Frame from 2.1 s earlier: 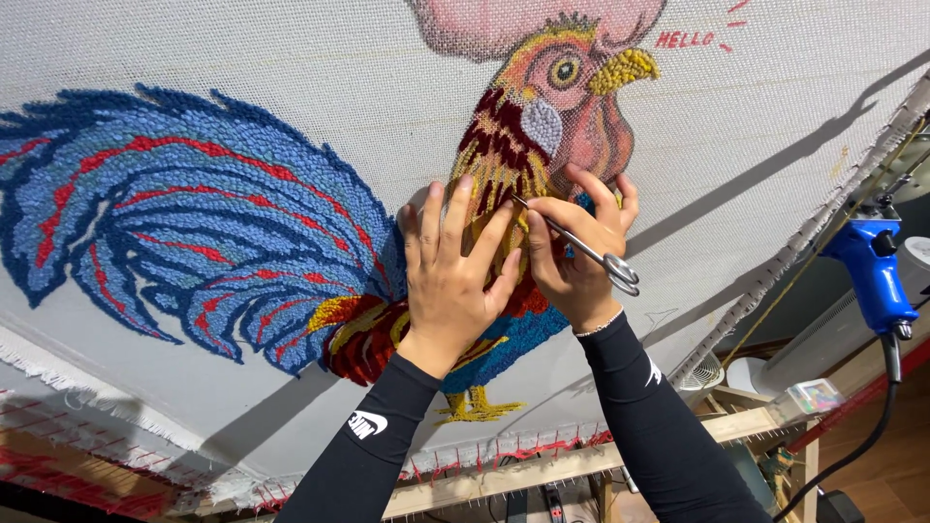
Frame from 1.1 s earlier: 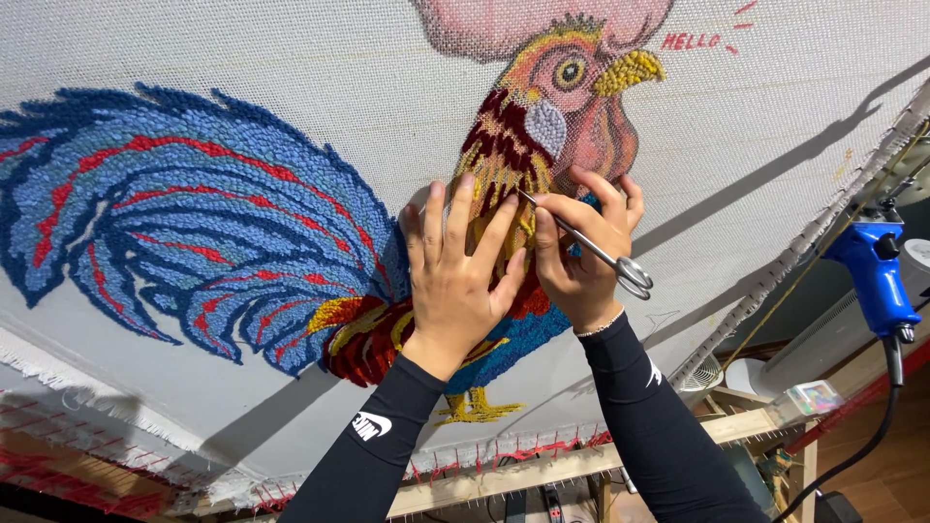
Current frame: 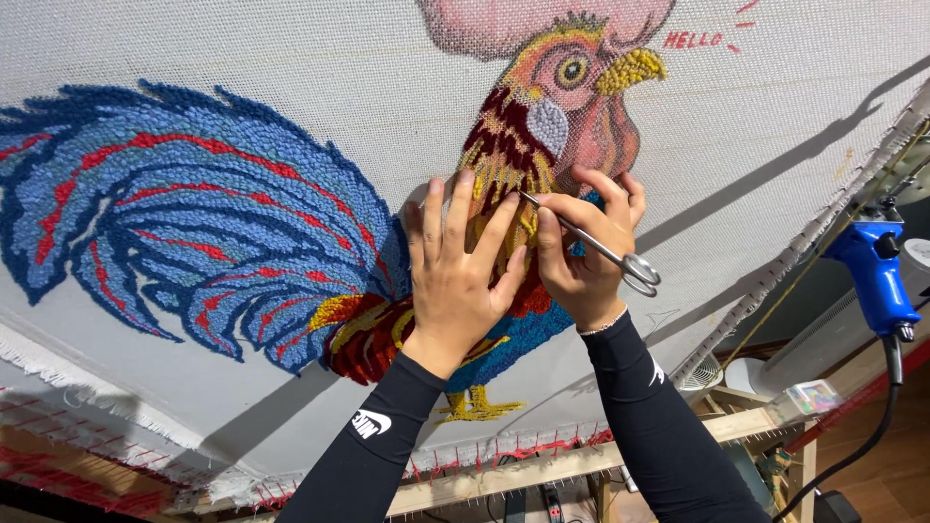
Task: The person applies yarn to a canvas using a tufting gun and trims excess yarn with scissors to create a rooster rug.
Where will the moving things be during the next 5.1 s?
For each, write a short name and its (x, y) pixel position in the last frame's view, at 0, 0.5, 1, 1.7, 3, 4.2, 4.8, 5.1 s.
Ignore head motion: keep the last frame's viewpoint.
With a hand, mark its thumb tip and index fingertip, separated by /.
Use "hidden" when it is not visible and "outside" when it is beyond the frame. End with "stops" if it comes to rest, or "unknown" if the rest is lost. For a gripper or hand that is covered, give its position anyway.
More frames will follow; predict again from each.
small metal scissors: (597, 245) (603, 245) (584, 255) (568, 242) (570, 242) (575, 249) stops
left hand: (520, 246)/(513, 197) (520, 251)/(502, 203) (506, 248)/(478, 199) (504, 250)/(490, 193) (504, 249)/(486, 192) stops
right hand: (543, 208)/(544, 204) (545, 207)/(546, 200) (530, 214)/(530, 209) (515, 206)/(518, 200) (518, 207)/(518, 200) (520, 210)/(518, 204) (520, 209)/(518, 203) (525, 211)/(526, 206)

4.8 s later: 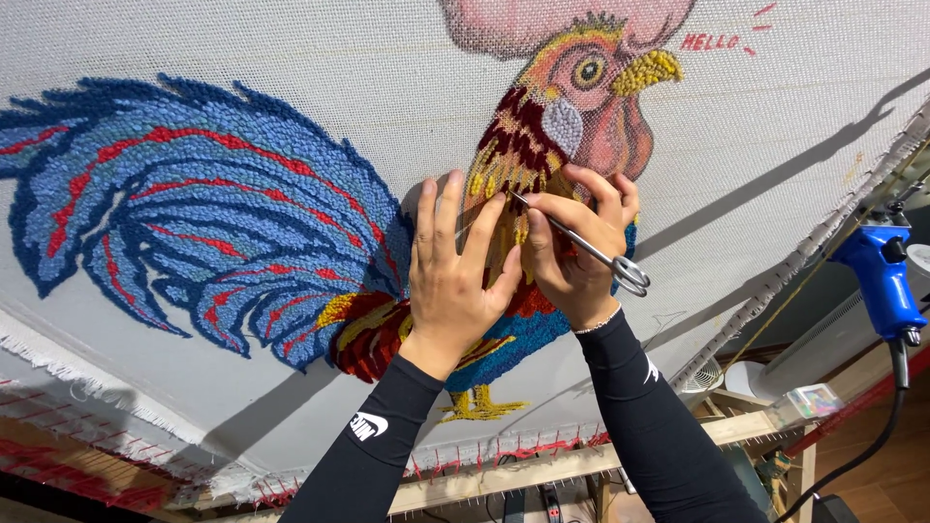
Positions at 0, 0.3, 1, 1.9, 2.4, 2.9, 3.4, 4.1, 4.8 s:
small metal scissors: (587, 247) (592, 251) (637, 284) (577, 264) (568, 254) (568, 254) (598, 274) (575, 282) (607, 290)
left hand: (515, 248)/(498, 198) (516, 247)/(496, 193) (505, 234)/(476, 185) (492, 208)/(446, 150) (504, 232)/(487, 192) (505, 240)/(496, 201) (505, 245)/(493, 208) (503, 256)/(493, 229) (507, 255)/(503, 228)
right hand: (533, 209)/(532, 202) (539, 210)/(540, 205) (587, 245)/(588, 237) (528, 225)/(528, 215) (520, 213)/(524, 204) (523, 220)/(524, 209) (548, 234)/(548, 228) (528, 246)/(530, 238) (555, 254)/(557, 247)

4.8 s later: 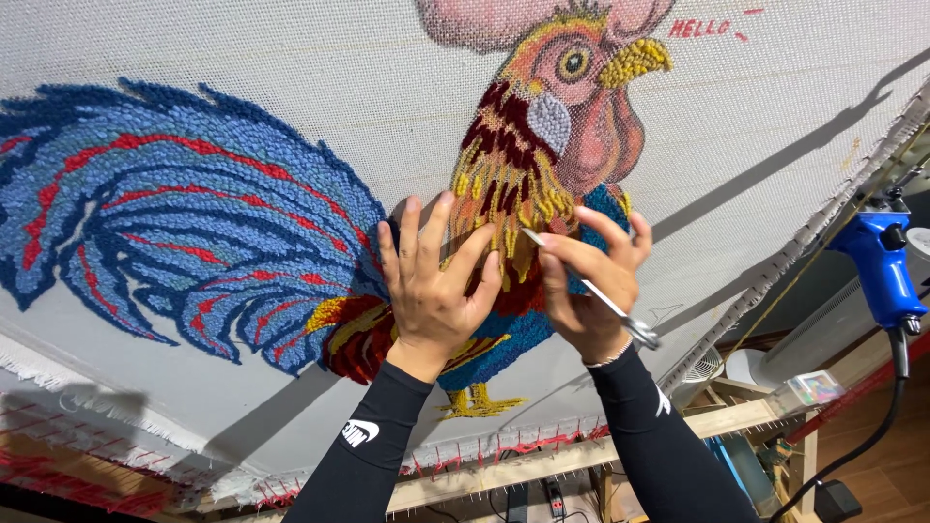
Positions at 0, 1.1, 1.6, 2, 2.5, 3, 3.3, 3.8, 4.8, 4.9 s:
small metal scissors: (593, 289) (621, 256) (622, 256) (625, 257) (626, 260) (623, 257) (627, 260) (628, 260) (636, 264) (627, 262)
left hand: (493, 254)/(488, 227) (551, 252)/(555, 204) stops
right hand: (541, 253)/(542, 245) (571, 216)/(575, 208) (573, 219)/(577, 211) stops

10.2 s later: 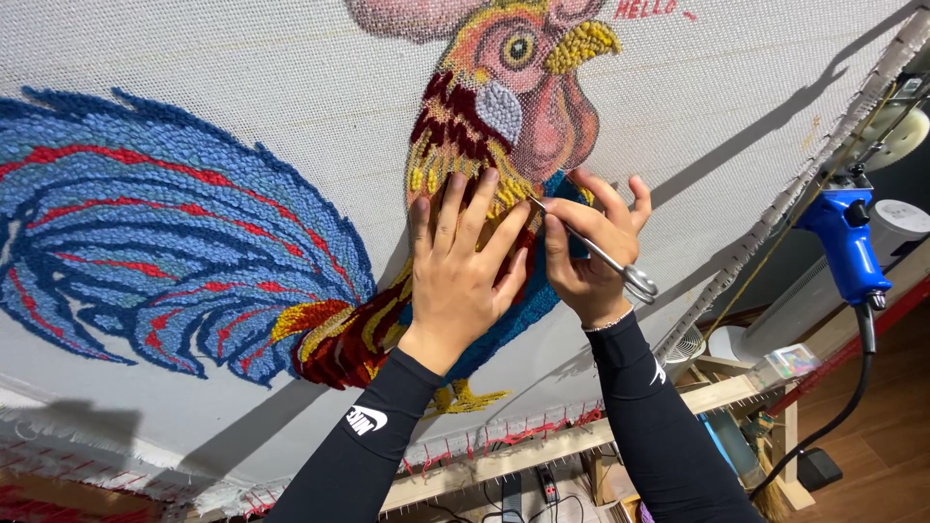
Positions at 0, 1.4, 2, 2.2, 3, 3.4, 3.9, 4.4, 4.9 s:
small metal scissors: (597, 251) (607, 253) (608, 252) (600, 248) (600, 247) (602, 248) (620, 258) (642, 254) (635, 259)
left hand: (522, 248)/(525, 201) (522, 247)/(525, 200) (521, 247)/(518, 193) (523, 249)/(519, 195) (521, 252)/(520, 200) (521, 252)/(520, 200) (517, 255)/(514, 201) (512, 251)/(501, 188) (528, 245)/(534, 190)
right hand: (550, 213)/(549, 206) (557, 212)/(555, 205) (553, 210)/(552, 203) (547, 208)/(548, 201) (548, 207)/(549, 200) (550, 205)/(551, 202) (567, 213)/(566, 206) (588, 215)/(589, 207) (583, 217)/(581, 210)

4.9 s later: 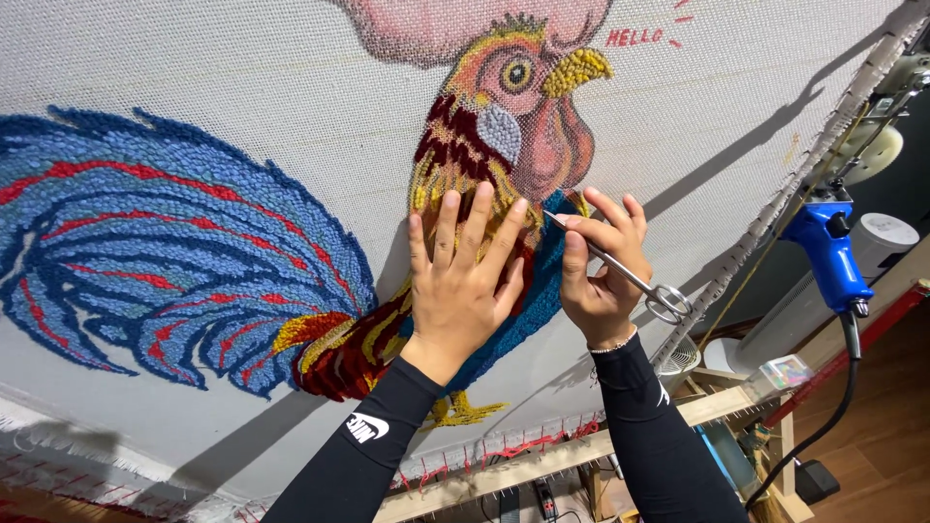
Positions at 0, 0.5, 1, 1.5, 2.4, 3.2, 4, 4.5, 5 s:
small metal scissors: (620, 269) (612, 276) (606, 270) (614, 268) (619, 268) (620, 266) (604, 262) (588, 257) (589, 256)
left hand: (520, 257)/(524, 205) (525, 266)/(524, 212) (536, 243)/(523, 227) (541, 224)/(524, 224) (531, 257)/(524, 257) (533, 222)/(525, 219) (529, 253)/(520, 231) (526, 247)/(524, 216) (526, 247)/(526, 216)
right hand: (571, 230)/(569, 223) (567, 237)/(564, 232) (562, 234)/(561, 228) (567, 233)/(566, 228) (574, 233)/(570, 227) (575, 232)/(572, 229) (556, 229)/(554, 224) (542, 227)/(543, 218) (545, 225)/(545, 216)

